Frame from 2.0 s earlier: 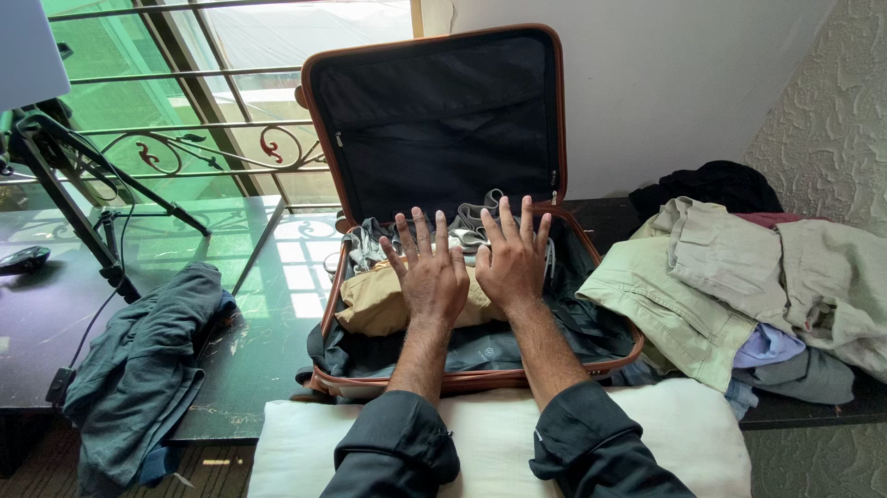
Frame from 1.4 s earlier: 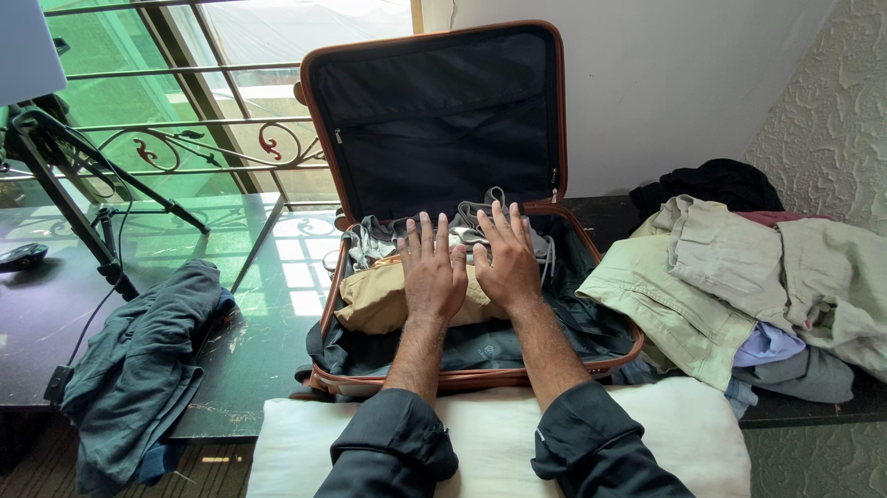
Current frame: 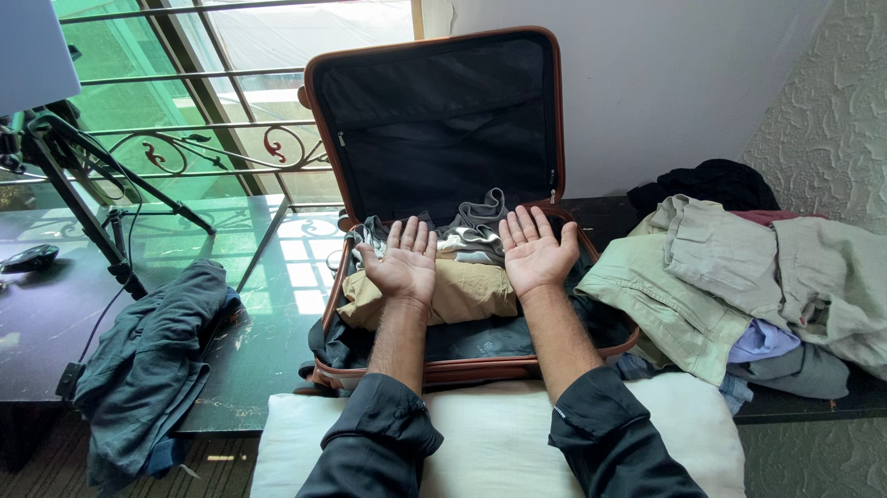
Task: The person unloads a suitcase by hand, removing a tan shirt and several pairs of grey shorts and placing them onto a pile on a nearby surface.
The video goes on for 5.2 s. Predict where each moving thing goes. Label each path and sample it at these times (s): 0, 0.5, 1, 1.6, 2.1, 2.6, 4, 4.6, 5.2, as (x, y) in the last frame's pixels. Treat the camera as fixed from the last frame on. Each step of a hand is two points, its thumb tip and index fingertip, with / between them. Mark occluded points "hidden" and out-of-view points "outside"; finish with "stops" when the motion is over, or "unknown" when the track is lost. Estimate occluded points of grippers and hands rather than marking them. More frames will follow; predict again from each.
tan shirt: (438, 293) (438, 293) (438, 293) (438, 293) (438, 293) (438, 293) (439, 291) (447, 278) (451, 248)
left hand: (355, 246)/(398, 221) (454, 233)/(430, 202) (463, 247)/(440, 211) (389, 220)/(414, 217) (353, 251)/(398, 223) (428, 245)/(428, 233) (450, 305)/(442, 269) (435, 268)/(433, 268) (439, 257)/(441, 260)
right hand: (575, 224)/(533, 208) (480, 233)/(491, 197) (483, 252)/(481, 207) (510, 205)/(503, 196) (577, 222)/(535, 206) (498, 234)/(491, 227) (488, 265)/(483, 258) (500, 255)/(511, 226) (492, 239)/(503, 214)

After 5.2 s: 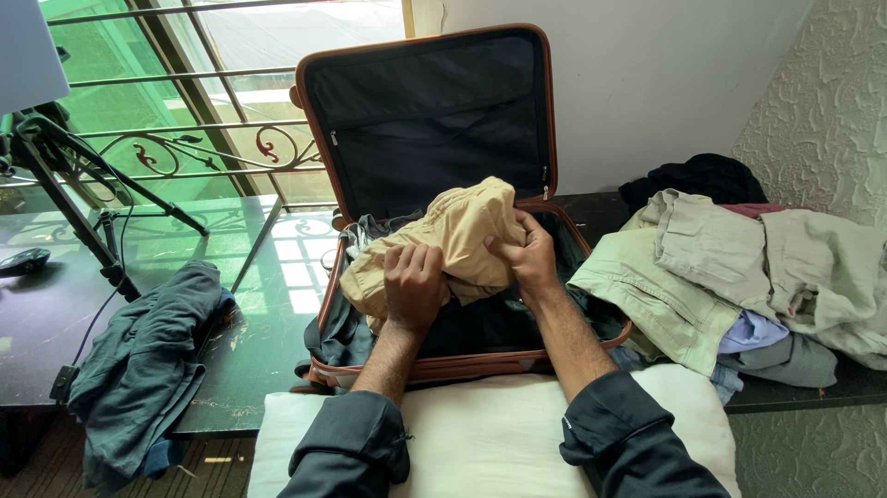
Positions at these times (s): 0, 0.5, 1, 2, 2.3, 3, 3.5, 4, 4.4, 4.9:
tan shirt: (443, 246) (447, 235) (441, 244) (462, 243) (469, 259) (475, 254) (479, 286) (467, 297) (479, 279) (478, 237)
left hand: (433, 256)/(436, 258) (477, 233)/(453, 215) (423, 226)/(439, 210) (401, 213)/(414, 206) (402, 224)/(410, 231) (397, 250)/(399, 217) (366, 240)/(319, 237) (436, 340)/(431, 274) (400, 259)/(407, 260) (458, 207)/(467, 207)
right hand: (486, 236)/(497, 212) (473, 236)/(482, 220) (463, 236)/(480, 211) (532, 212)/(521, 213) (537, 214)/(532, 215) (551, 229)/(561, 203) (587, 228)/(611, 211) (522, 334)/(527, 263) (548, 245)/(558, 244) (501, 223)/(497, 197)

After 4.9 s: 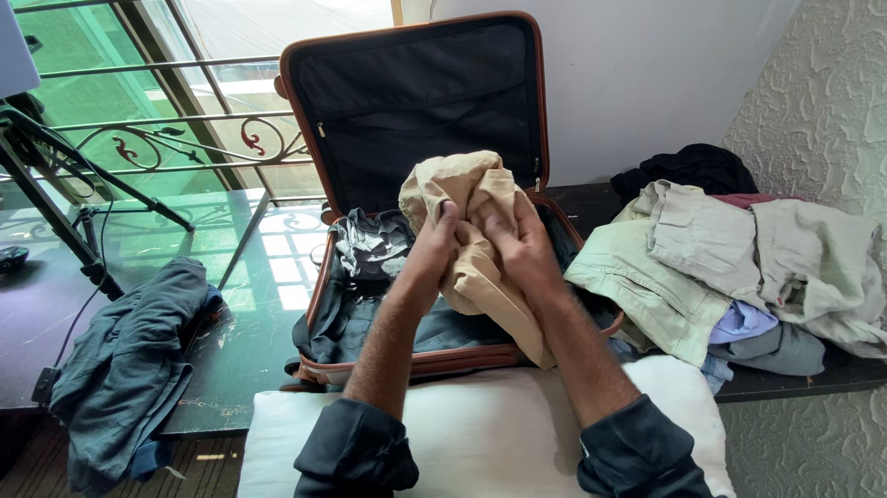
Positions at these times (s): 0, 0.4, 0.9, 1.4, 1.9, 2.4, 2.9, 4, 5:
tan shirt: (468, 232) (519, 175) (743, 143) (725, 200) (721, 223) stops
light grey shorts: (480, 204) (480, 204) (480, 204) (480, 204) (480, 204) (480, 204) (466, 226) (471, 227) (481, 239)
left hand: (448, 201)/(457, 201) (531, 162)/(539, 163) (758, 133)/(745, 122) (690, 241)/(673, 228) (605, 202)/(600, 175) (448, 238)/(435, 209) (446, 262)/(438, 224) (448, 244)/(441, 240) (462, 270)/(465, 259)
right hand: (492, 218)/(488, 190) (536, 188)/(546, 151) (749, 156)/(788, 116) (686, 253)/(702, 209) (633, 209)/(677, 167) (476, 263)/(476, 222) (487, 251)/(478, 232) (502, 253)/(493, 202) (507, 208)/(516, 197)

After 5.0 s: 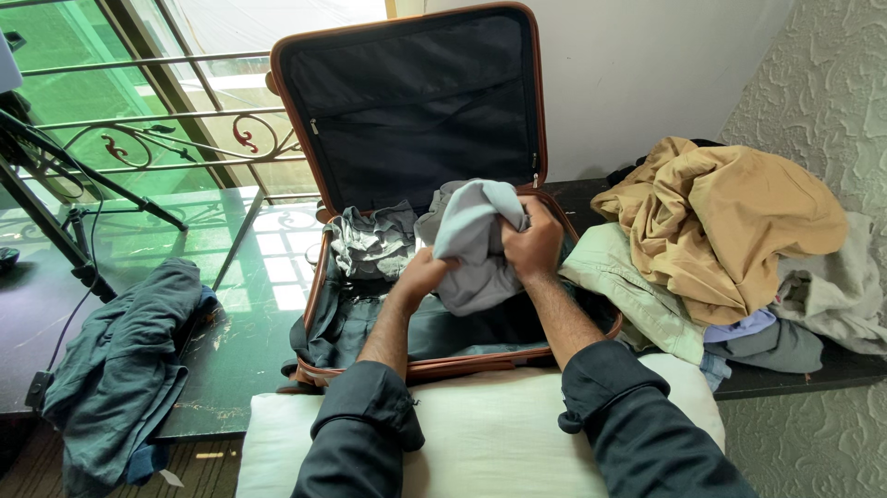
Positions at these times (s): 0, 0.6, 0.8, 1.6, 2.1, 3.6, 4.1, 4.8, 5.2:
light grey shorts: (474, 246) (463, 250) (474, 239) (476, 256) (471, 271) (467, 277) (494, 256) (471, 279) (470, 274)
left hand: (458, 273)/(461, 261) (452, 256)/(459, 235) (471, 264)/(461, 235) (430, 237)/(439, 238) (417, 224)/(417, 227) (412, 219)/(422, 228) (388, 240)/(410, 249) (378, 237)/(386, 241) (391, 280)/(360, 206)
right hand: (503, 209)/(512, 199) (463, 248)/(456, 227) (491, 212)/(498, 200) (511, 214)/(550, 193) (495, 228)/(487, 224) (505, 242)/(499, 230) (578, 170)/(548, 172) (524, 282)/(537, 208) (539, 208)/(545, 174)

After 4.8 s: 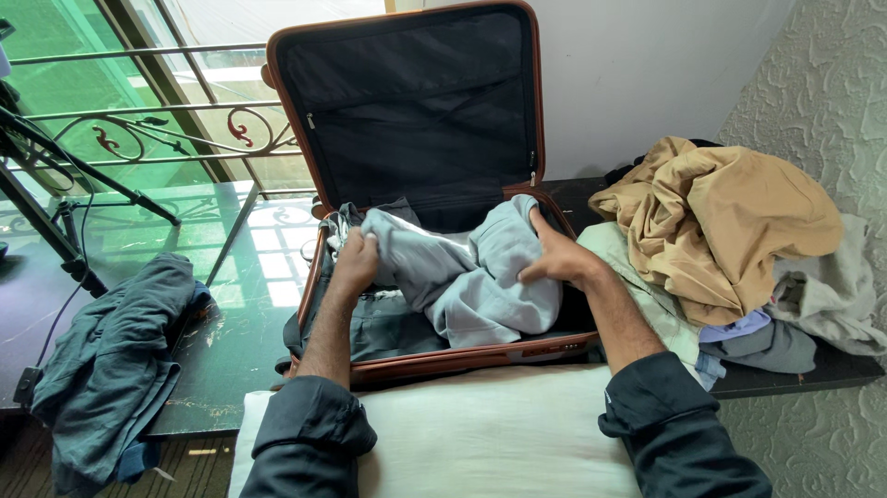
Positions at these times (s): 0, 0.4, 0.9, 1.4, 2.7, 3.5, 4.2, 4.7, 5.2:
light grey shorts: (468, 277) (467, 272) (447, 246) (458, 264) (671, 147) (680, 190) (699, 205) stops
darker grey drawstring shorts: (346, 224) (346, 224) (346, 224) (346, 224) (346, 224) (346, 224) (346, 224) (346, 224) (373, 226)
left hand: (375, 234)/(383, 237) (388, 276)/(356, 202) (313, 192)/(311, 187) (399, 195)/(397, 207) (732, 93)/(751, 68) (748, 223)/(772, 196) (460, 232)/(453, 193) (384, 263)/(344, 233) (385, 253)/(359, 237)
right hand: (521, 280)/(535, 206) (538, 206)/(544, 172) (565, 183)/(572, 172) (523, 181)/(525, 197) (764, 102)/(786, 64) (757, 221)/(780, 199) (464, 232)/(464, 199) (425, 262)/(437, 223) (421, 257)/(432, 232)

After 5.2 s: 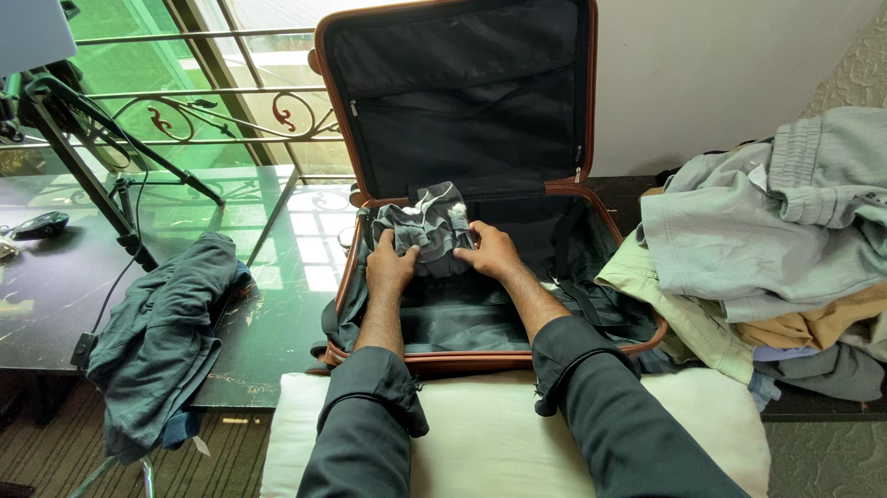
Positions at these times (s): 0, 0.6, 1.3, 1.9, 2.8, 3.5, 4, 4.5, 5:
darker grey drawstring shorts: (427, 231) (466, 251) (467, 261) (468, 272) (463, 274) (469, 267) (475, 298) (456, 275) (458, 285)
left hand: (418, 249)/(392, 231) (416, 226)/(424, 246) (430, 224)/(428, 238) (450, 248)/(429, 222) (420, 211)/(435, 212) (415, 229)/(422, 231) (479, 262)/(485, 216) (407, 210)/(408, 209) (413, 226)/(406, 210)
right hand: (454, 255)/(467, 230) (520, 236)/(510, 230) (503, 240)/(510, 226) (493, 230)/(491, 232) (493, 239)/(491, 257) (515, 227)/(511, 216) (493, 240)/(481, 235) (498, 269)/(507, 246) (523, 265)/(515, 250)

